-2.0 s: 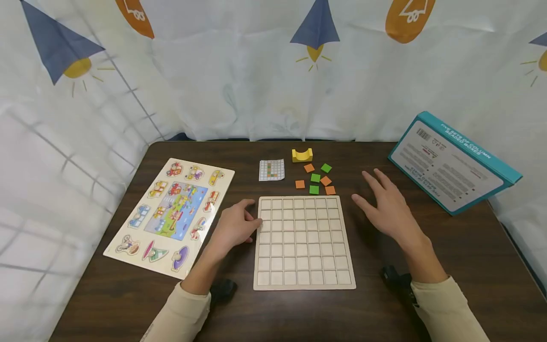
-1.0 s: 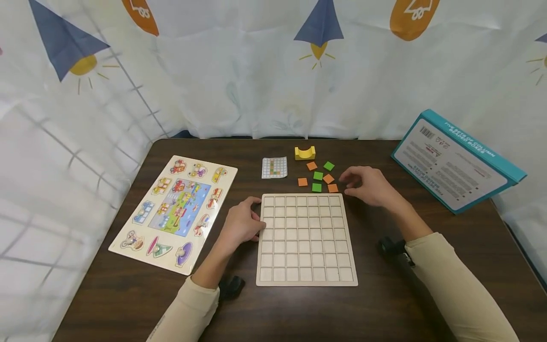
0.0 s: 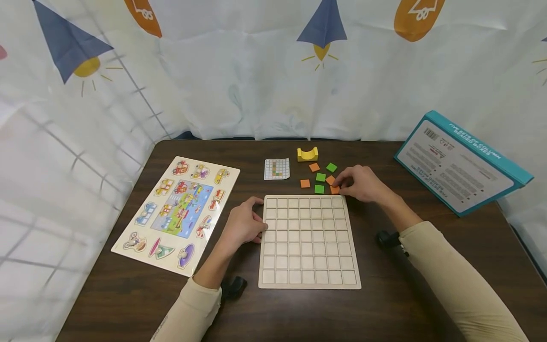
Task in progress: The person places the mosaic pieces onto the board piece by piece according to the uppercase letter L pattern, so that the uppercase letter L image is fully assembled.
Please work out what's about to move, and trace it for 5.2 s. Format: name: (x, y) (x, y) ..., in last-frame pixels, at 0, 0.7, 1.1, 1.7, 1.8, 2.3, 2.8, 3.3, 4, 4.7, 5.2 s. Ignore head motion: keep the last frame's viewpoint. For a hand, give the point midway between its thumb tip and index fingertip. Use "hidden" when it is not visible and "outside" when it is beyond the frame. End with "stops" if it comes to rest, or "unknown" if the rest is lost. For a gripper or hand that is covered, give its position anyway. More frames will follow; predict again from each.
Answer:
orange square mosaic tile: (335, 190) (334, 188) (334, 186) (330, 187) (328, 189) (316, 196) (302, 203) (295, 211) stops
right hand: (331, 190) (328, 189) (329, 187) (324, 188) (322, 189) (308, 199) (295, 206) (286, 213) (285, 214) (285, 213) (295, 203)

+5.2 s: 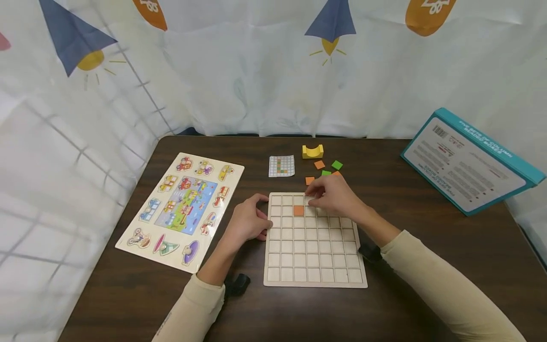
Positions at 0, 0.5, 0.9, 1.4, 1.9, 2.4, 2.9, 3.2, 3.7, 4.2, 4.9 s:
green square mosaic tile: (324, 187) (324, 187) (324, 186) (324, 186) (324, 185) (324, 185) (324, 185) (324, 186) (320, 189) (315, 197) (306, 212)
right hand: (300, 201) (312, 189) (318, 186) (317, 186) (316, 186) (316, 185) (316, 185) (315, 186) (311, 191) (306, 199) (297, 215)

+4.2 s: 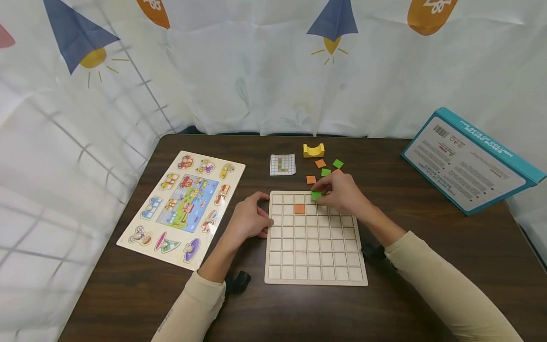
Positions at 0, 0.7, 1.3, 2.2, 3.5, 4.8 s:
green square mosaic tile: (316, 196) (306, 210) (300, 218) stops
right hand: (307, 198) (298, 213) (292, 222) (290, 223) (292, 216) (322, 181)

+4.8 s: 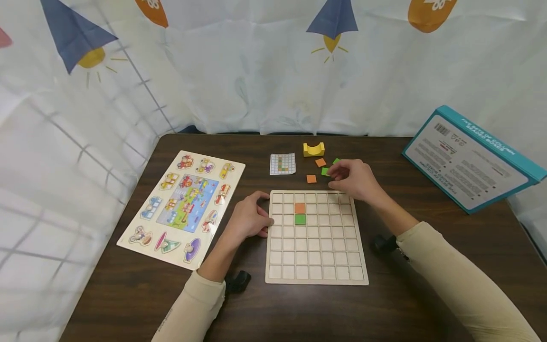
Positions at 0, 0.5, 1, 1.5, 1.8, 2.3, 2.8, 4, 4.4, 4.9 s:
orange square mosaic tile: hidden (338, 172) (338, 171) (337, 171) (338, 173) (340, 174) (337, 179) (323, 198) (320, 205) (316, 214)
right hand: (322, 180) (331, 172) (330, 172) (329, 172) (330, 172) (331, 174) (329, 178) (316, 199) (312, 207) (308, 217)

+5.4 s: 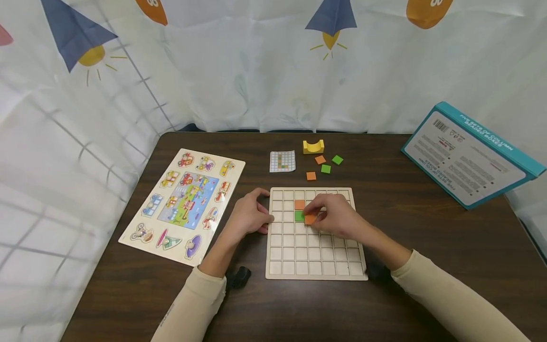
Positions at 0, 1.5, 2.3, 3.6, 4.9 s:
orange square mosaic tile: (310, 219) (300, 228) stops
right hand: (303, 222) (291, 231) (297, 219) (323, 170) (318, 170)

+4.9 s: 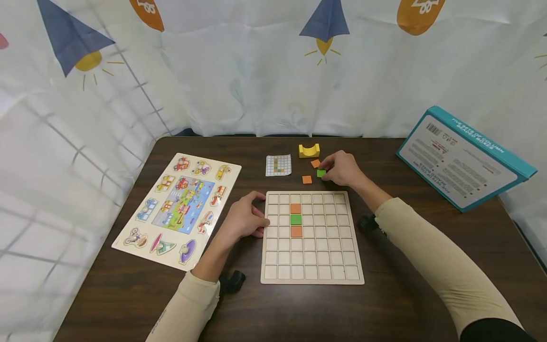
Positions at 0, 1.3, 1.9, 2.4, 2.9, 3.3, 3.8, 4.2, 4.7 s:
green square mosaic tile: (321, 173) (325, 175) (323, 178) (319, 186) (315, 195) (309, 207) (301, 223) (298, 232) (297, 241)
right hand: (313, 173) (318, 175) (315, 179) (311, 187) (307, 197) (301, 209) (292, 227) (290, 237) (289, 246)

